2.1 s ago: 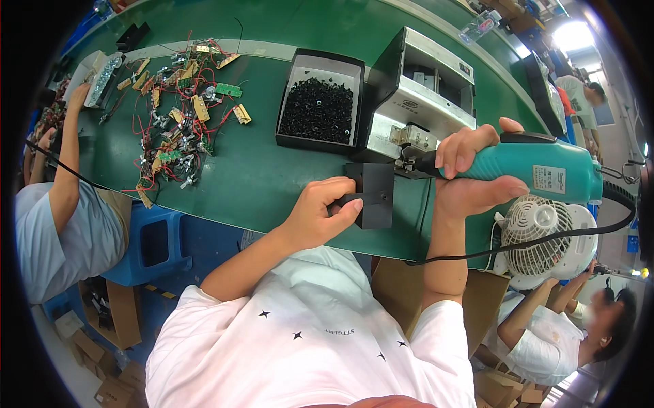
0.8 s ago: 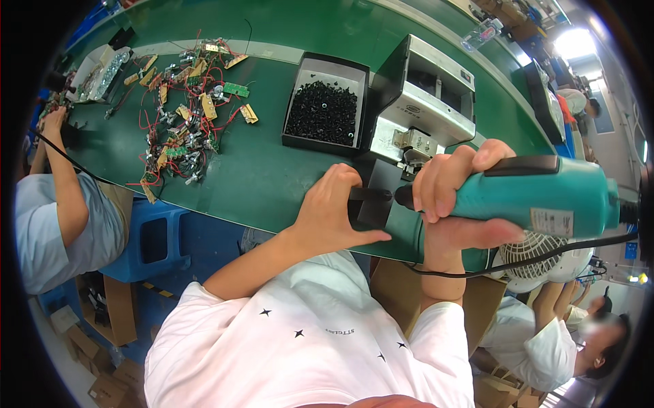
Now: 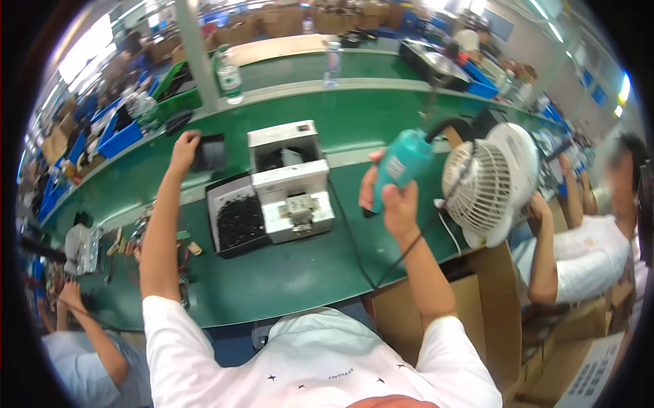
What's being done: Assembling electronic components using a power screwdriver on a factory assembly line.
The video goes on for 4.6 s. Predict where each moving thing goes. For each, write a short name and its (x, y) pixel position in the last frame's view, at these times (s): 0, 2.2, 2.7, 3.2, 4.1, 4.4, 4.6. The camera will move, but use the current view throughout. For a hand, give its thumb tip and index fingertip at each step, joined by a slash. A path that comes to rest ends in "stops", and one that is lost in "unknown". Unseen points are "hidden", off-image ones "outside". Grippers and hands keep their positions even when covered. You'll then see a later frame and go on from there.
teal electric screwdriver: (399, 168) (401, 195) (402, 194) (406, 196) (381, 163) stops
black plastic housing with bracket: (208, 153) (188, 196) (196, 124) (211, 153) (172, 162) stops
left hand: (204, 126)/(204, 120) (208, 179)/(189, 144) (199, 120)/(189, 106) (206, 160)/(208, 145) (345, 287)/(333, 284) (344, 286)/(332, 284) (341, 285)/(329, 283)
right hand: (386, 186)/(375, 155) (412, 205)/(383, 177) (408, 205)/(382, 178) (412, 207)/(388, 181) (362, 149)/(362, 149) (362, 152)/(362, 151) (356, 147)/(356, 145)

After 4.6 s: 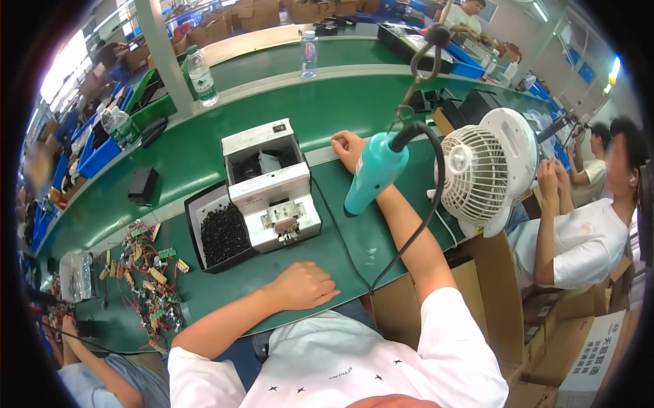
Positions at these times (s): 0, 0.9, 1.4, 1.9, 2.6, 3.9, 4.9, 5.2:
teal electric screwdriver: (375, 171) (375, 171) (375, 171) (375, 171) (375, 171) (375, 171) (319, 176) (308, 174)
black plastic housing with bracket: (420, 101) (418, 106) (420, 107) (391, 117) (166, 259) (91, 353) (256, 288) (255, 285)
right hand: (335, 142)/(334, 139) (410, 112)/(412, 114) (401, 106)/(403, 104) (399, 103)/(403, 95) (261, 151)/(246, 129) (356, 148)/(312, 147) (345, 193)/(279, 143) (323, 195)/(275, 149)

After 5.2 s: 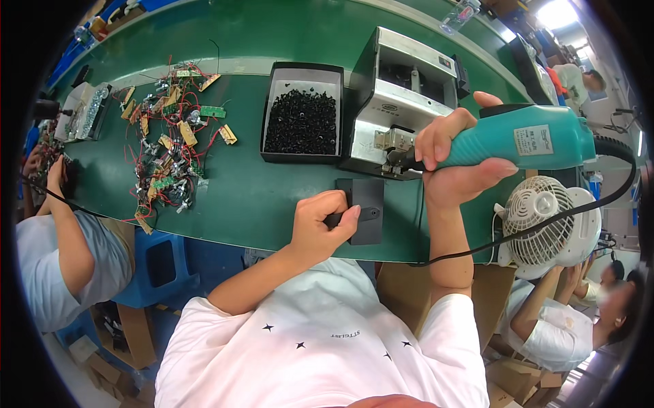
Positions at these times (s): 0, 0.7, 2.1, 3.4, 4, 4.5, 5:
teal electric screwdriver: (506, 141) (513, 187) (535, 259) (504, 206) (503, 205) (511, 151) (522, 165)
black plastic housing with bracket: (362, 211) hidden outside stops
black plastic housing with bracket: (461, 76) (461, 76) (461, 76) (415, 152) (368, 181) (360, 201) (361, 202)
right hand: (527, 178)/(466, 84) (556, 241)/(499, 115) (541, 297)/(527, 218) (421, 202)/(457, 163) (478, 218)/(470, 147) (527, 178)/(479, 93) (544, 180)/(467, 96)

